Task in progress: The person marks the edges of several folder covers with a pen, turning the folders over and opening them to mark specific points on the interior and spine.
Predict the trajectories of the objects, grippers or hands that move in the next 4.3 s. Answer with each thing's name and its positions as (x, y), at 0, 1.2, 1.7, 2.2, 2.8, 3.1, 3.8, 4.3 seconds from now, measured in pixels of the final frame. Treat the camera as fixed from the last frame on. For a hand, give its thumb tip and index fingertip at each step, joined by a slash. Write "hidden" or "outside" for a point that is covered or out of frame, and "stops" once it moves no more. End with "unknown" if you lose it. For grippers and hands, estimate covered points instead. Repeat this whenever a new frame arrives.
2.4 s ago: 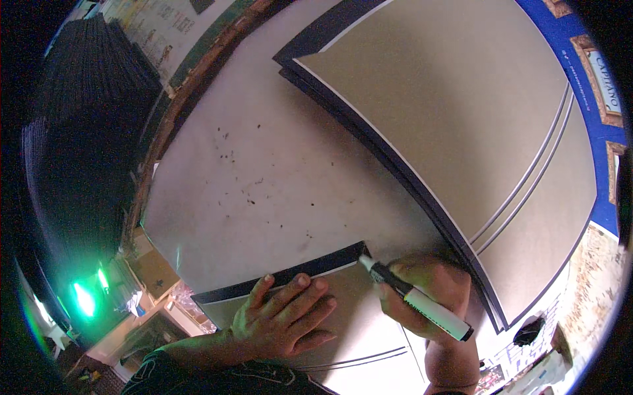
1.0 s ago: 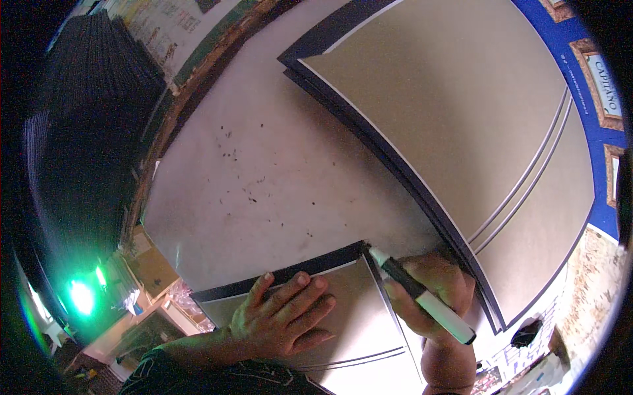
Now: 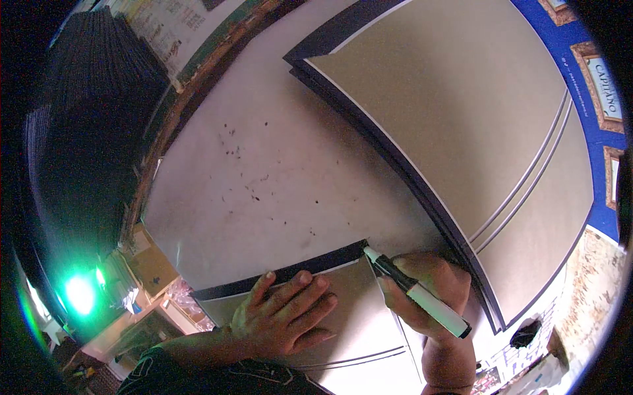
black and white whiteboard marker: (415, 291) (415, 293) (415, 290) (428, 290) (410, 295) (408, 300) (419, 289) (417, 289)
right hand: (383, 277)/(401, 268) (383, 277)/(402, 267) (387, 271)/(402, 264) (391, 274)/(412, 266) (388, 280)/(399, 275) (388, 282)/(397, 281) (391, 277)/(413, 265) (385, 282)/(398, 265)

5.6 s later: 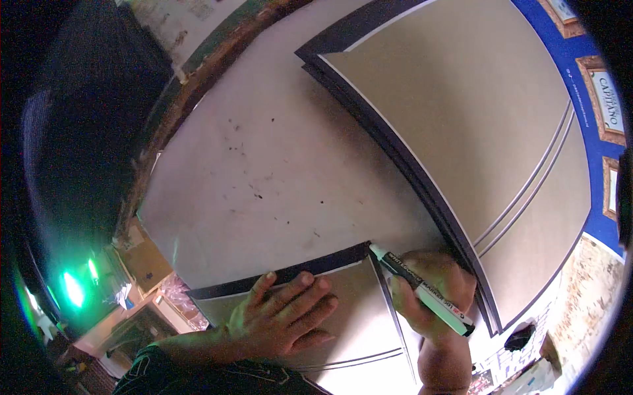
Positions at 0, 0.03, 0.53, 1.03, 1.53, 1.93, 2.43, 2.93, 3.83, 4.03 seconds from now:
black and white whiteboard marker: (420, 288) (419, 291) (420, 298) (421, 290) (427, 304) (425, 298) (421, 291) (422, 289) (421, 296) (422, 295)
right hand: (391, 278)/(407, 268) (392, 277)/(410, 268) (391, 281)/(408, 271) (394, 275)/(414, 264) (402, 293)/(430, 278) (395, 281)/(415, 276) (393, 278)/(413, 272) stops

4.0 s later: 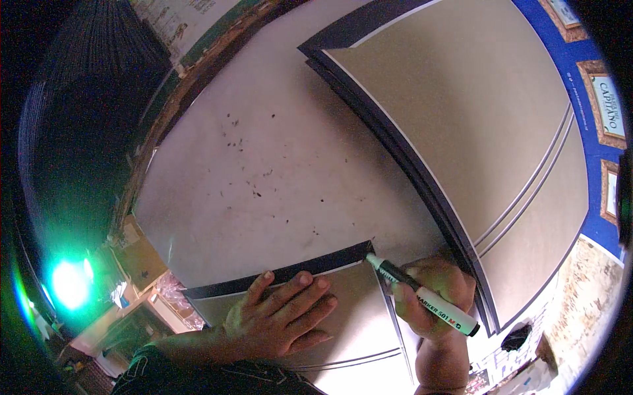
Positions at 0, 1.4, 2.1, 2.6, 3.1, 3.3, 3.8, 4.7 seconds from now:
black and white whiteboard marker: (422, 294) (400, 307) (454, 318) (414, 303) (406, 305) (405, 301) (410, 302) (419, 299)
right hand: (393, 278)/(413, 270) (375, 298)/(375, 289) (431, 333)/(454, 294) (402, 284)/(416, 275) (383, 286)/(396, 284) (388, 279)/(400, 277) (385, 284)/(401, 280) (392, 279)/(409, 269)

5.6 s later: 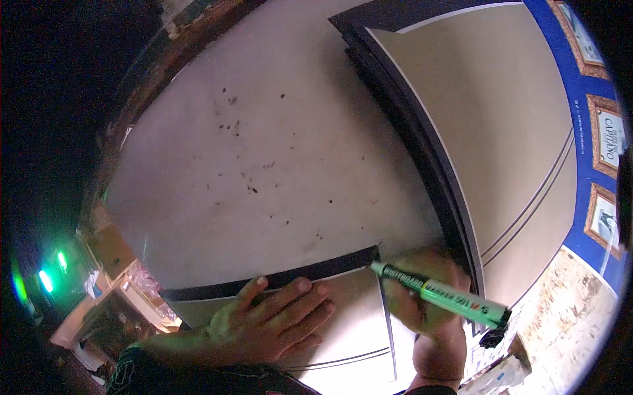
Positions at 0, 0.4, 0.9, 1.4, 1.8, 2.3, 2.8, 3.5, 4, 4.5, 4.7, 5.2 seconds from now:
black and white whiteboard marker: (437, 292) (441, 291) (426, 312) (426, 311) (436, 301) (437, 297) (446, 296) (439, 293) (439, 305) (381, 360) (374, 352) hidden
navy-edged cardboard folder cover: (331, 353) (331, 353) (331, 353) (331, 353) (331, 353) (331, 353) (331, 353) (331, 353) (331, 353) (323, 365) (315, 370) hidden
left hand: (313, 340)/(325, 303) (313, 338)/(325, 304) (313, 340)/(324, 305) (313, 340)/(322, 307) (314, 343)/(322, 310) (312, 341)/(325, 306) (313, 337)/(324, 306) (314, 335)/(322, 306) (314, 338)/(325, 305) (321, 287)/(320, 241) (352, 270)/(333, 254) unknown
right hand: (386, 274)/(412, 253) (392, 273)/(416, 257) (383, 280)/(400, 271) (381, 286)/(391, 277) (397, 273)/(408, 269) (397, 263)/(408, 260) (402, 270)/(425, 254) (395, 269)/(421, 251) (406, 268)/(425, 257) (374, 348)/(391, 339) (373, 343)/(389, 334) unknown

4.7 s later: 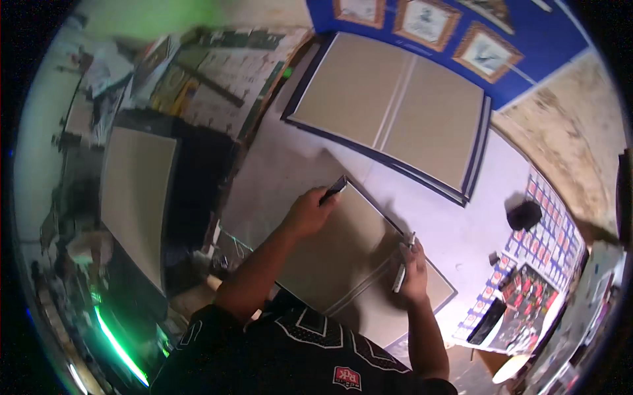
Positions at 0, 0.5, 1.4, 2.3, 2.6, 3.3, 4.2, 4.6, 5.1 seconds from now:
black and white whiteboard marker: (405, 263) outside hidden hidden hidden hidden hidden hidden hidden
navy-edged cardboard folder cover: (358, 276) outside outside outside outside outside outside outside outside
left hand: (336, 196)/(329, 197) (402, 394)/(398, 361) outside outside outside outside outside outside outside
right hand: (401, 258)/(402, 241) outside unknown

